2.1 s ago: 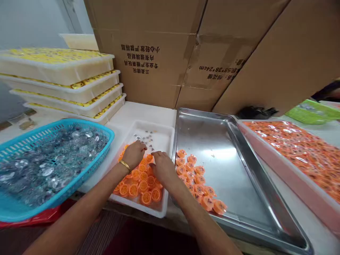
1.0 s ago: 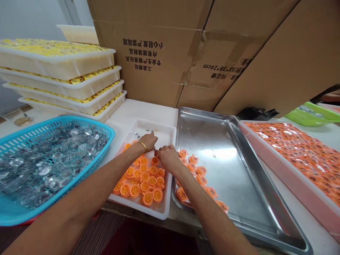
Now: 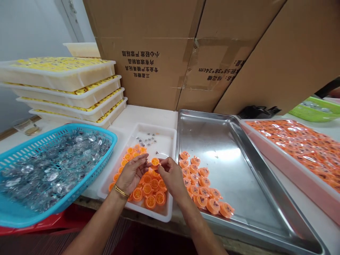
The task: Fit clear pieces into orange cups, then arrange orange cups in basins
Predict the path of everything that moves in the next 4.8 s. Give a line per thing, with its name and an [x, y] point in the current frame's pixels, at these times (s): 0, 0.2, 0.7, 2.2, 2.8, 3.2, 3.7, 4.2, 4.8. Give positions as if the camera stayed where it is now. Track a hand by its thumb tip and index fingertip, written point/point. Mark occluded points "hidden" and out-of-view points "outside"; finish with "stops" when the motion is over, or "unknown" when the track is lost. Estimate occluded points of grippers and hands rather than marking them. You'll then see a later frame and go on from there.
small clear plastic piece: [148, 164] [146, 161] [146, 162] [148, 158] [154, 154] [155, 155] [146, 156] [149, 157] [150, 155]
left hand: [146, 159]/[147, 154] [146, 157]/[145, 151] [148, 161]/[144, 150] [149, 158]/[146, 145] [153, 154]/[152, 142] [154, 154]/[153, 147] [144, 157]/[143, 151] [148, 156]/[146, 153] [148, 156]/[149, 151]
right hand: [158, 164]/[159, 165] [158, 162]/[159, 161] [159, 158]/[159, 157] [158, 157]/[158, 158] [159, 157]/[160, 156] [160, 158]/[161, 157] [159, 159]/[159, 158] [161, 158]/[161, 157] [161, 158]/[162, 157]

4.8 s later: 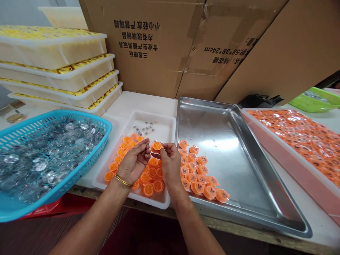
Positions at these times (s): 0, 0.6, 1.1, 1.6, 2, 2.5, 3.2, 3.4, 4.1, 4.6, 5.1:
orange cup: [157, 147] [156, 146] [155, 147] [155, 146] [154, 145] [154, 148] [226, 164] [212, 168] [211, 172] stops
left hand: [147, 145]/[148, 140] [156, 143]/[154, 140] [157, 143]/[153, 140] [156, 143]/[151, 141] [159, 146]/[154, 140] [155, 150]/[154, 145] [156, 151]/[155, 146] [158, 153]/[156, 149] [154, 142]/[156, 141] [154, 144]/[158, 141] [150, 156]/[155, 154]
right hand: [160, 148]/[161, 146] [158, 146]/[158, 145] [158, 146]/[158, 145] [157, 147]/[158, 147] [157, 147]/[159, 146] [157, 149]/[158, 143] [225, 159]/[222, 157] [214, 167]/[212, 166] [168, 142]/[164, 136] [168, 159]/[163, 161] [168, 153]/[165, 156]

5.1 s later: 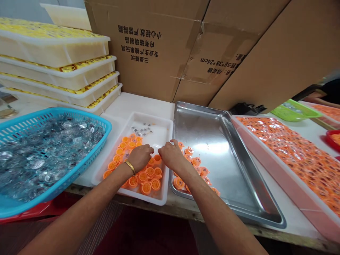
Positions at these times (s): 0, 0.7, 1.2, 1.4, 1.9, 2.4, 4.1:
orange cup: hidden [153, 148] [156, 152] [155, 155] [155, 156] [156, 156] [224, 166]
small clear plastic piece: hidden hidden [144, 147] [146, 149] [148, 152] [155, 155] hidden
left hand: [148, 155]/[153, 154] [148, 147]/[149, 145] [145, 150]/[144, 144] [145, 150]/[143, 147] [151, 153]/[147, 148] [153, 153]/[149, 153] unknown
right hand: [165, 154]/[162, 156] [156, 150]/[158, 149] [159, 154]/[161, 153] [157, 156]/[159, 155] [158, 156]/[160, 156] [157, 156]/[159, 156] [223, 166]/[221, 163]

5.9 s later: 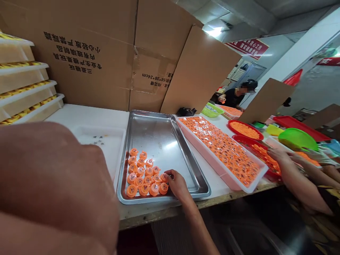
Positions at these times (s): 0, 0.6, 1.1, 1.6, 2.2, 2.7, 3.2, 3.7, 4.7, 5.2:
orange cup: hidden hidden hidden [99, 174] [105, 169] [112, 161] [113, 162] [114, 159] [110, 164] [109, 165]
right hand: [167, 174]/[165, 175] [166, 174]/[165, 171] [114, 174]/[109, 173] [105, 169]/[105, 171] [106, 166]/[108, 168] [114, 160]/[115, 160] [114, 161]/[117, 162] [115, 157]/[119, 159] [111, 160]/[115, 160] [111, 160]/[114, 160]

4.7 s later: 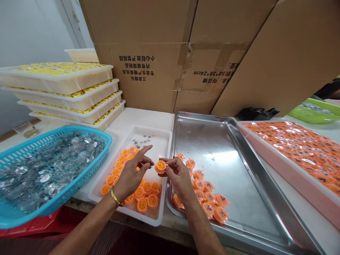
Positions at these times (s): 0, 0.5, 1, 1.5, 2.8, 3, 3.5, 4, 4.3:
orange cup: [161, 166] [160, 167] [160, 170] [159, 169] [160, 175] [158, 174] [161, 176] [245, 219] [238, 223]
small clear plastic piece: [151, 164] [152, 165] [160, 167] [159, 167] [161, 174] [159, 173] hidden hidden hidden
left hand: [149, 163]/[151, 146] [150, 166]/[150, 163] [160, 167]/[162, 166] [161, 165]/[160, 167] [162, 172]/[161, 168] [163, 178]/[162, 168] [166, 181]/[165, 174] [162, 181]/[163, 174] [148, 166]/[152, 163]
right hand: [164, 164]/[166, 165] [164, 164]/[166, 164] [162, 165]/[162, 166] [162, 166]/[163, 167] [166, 175]/[164, 170] [166, 176]/[163, 174] [168, 179]/[166, 175] [250, 211]/[246, 208] [238, 215]/[236, 217]

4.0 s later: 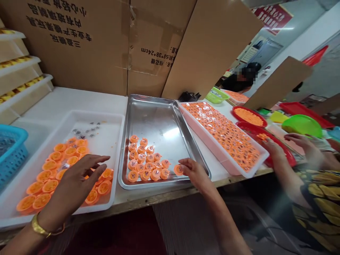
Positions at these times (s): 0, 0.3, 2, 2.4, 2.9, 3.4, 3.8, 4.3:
left hand: [108, 165]/[111, 158] [90, 154]/[97, 150] [99, 130]/[102, 132] [104, 130]/[107, 132] [101, 133]/[101, 137] [102, 139]/[102, 138] [98, 140]/[99, 139] [103, 143]/[104, 142]
right hand: [180, 164]/[179, 163] [175, 169]/[175, 171] [118, 150]/[116, 143] [123, 145]/[119, 143] stops

